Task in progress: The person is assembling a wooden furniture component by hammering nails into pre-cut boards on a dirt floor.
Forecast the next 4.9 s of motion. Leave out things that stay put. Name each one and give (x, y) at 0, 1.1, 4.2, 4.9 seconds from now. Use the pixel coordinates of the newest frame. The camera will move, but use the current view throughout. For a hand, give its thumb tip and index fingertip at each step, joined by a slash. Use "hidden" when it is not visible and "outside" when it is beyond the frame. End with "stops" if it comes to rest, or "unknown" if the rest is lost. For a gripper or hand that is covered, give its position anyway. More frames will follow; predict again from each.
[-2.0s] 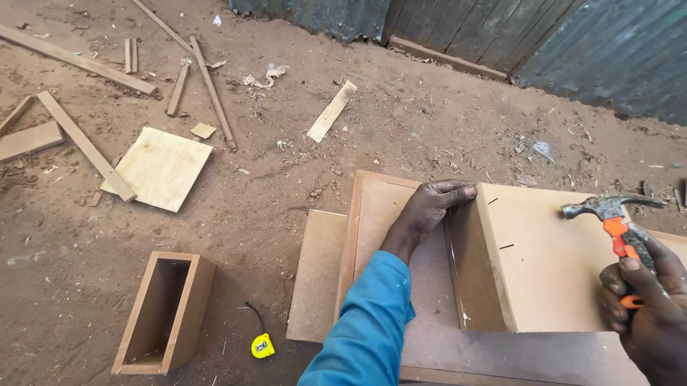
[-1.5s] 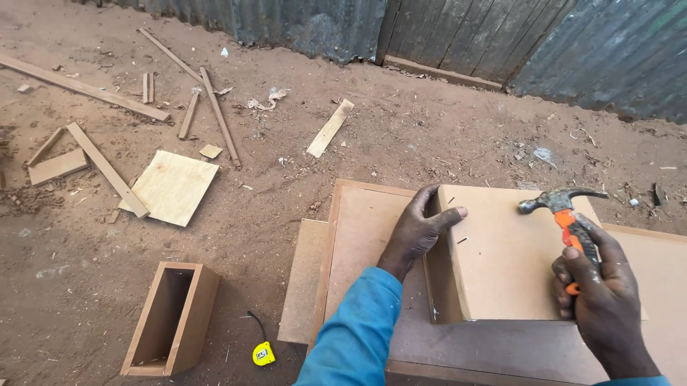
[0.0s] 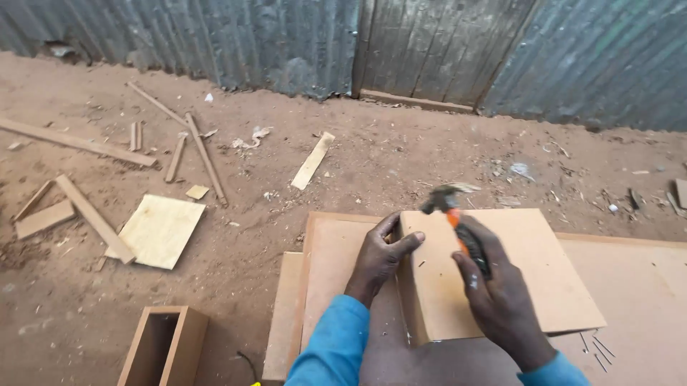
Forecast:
claw hammer with orange and black handle: (458, 225) (512, 211) (479, 294) (669, 381)
left hand: (421, 236)/(417, 217) (425, 240)/(413, 214) (435, 297)/(408, 275) (433, 330)/(407, 291)
right hand: (454, 258)/(458, 219) (488, 254)/(500, 223) (491, 324)/(490, 269) (661, 379)/outside

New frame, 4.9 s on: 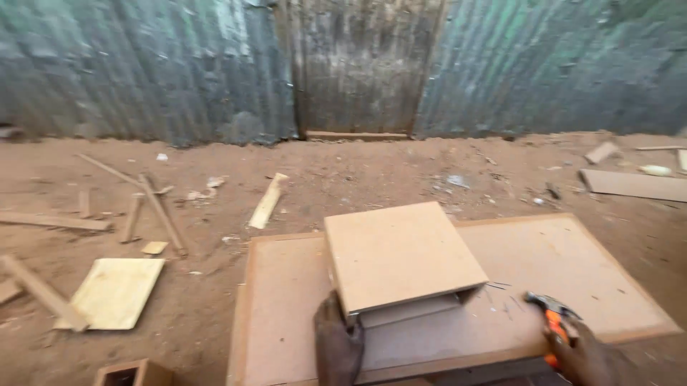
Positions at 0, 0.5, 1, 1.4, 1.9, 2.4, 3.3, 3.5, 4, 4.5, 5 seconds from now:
open wooden box with glued joints: (403, 263) (412, 280) (371, 254) (376, 257) (376, 258) (367, 258) (368, 253) (366, 252) (362, 254) (367, 259) (372, 257)
left hand: (356, 319)/(331, 291) (393, 319)/(362, 325) (304, 304)/(307, 295) (336, 316)/(327, 288) (317, 292)/(326, 275) (363, 183)/(340, 163) (346, 199)/(341, 171) (345, 198)/(340, 175) (350, 187)/(348, 179) (352, 195)/(337, 188) (347, 313)/(335, 285)
right hand: (547, 323)/(558, 331) (485, 250)/(491, 228) (450, 237)/(456, 215) (392, 327)/(407, 266) (418, 324)/(413, 283) (434, 304)/(432, 277) (396, 253)/(404, 240) (394, 252)/(410, 230) (413, 267)/(413, 243) (449, 296)/(441, 281) (436, 293)/(430, 274)

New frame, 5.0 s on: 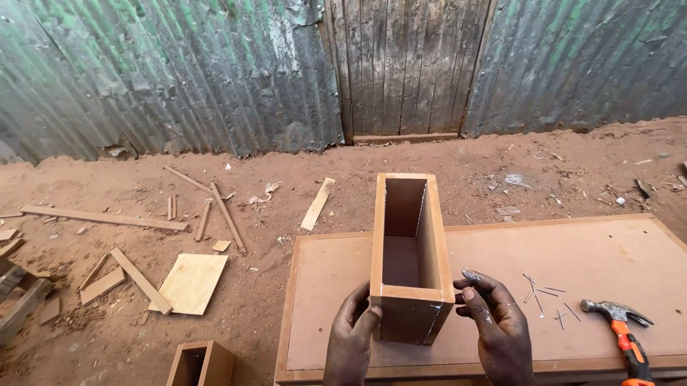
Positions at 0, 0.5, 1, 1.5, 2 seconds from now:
left hand: (378, 307)/(370, 282) (370, 349)/(360, 317) (382, 339)/(370, 321) (377, 343)/(368, 326) (371, 349)/(367, 329)
right hand: (471, 295)/(466, 276) (467, 345)/(461, 322) (437, 346)/(448, 319) (432, 339)/(453, 307) (462, 357)/(458, 321)

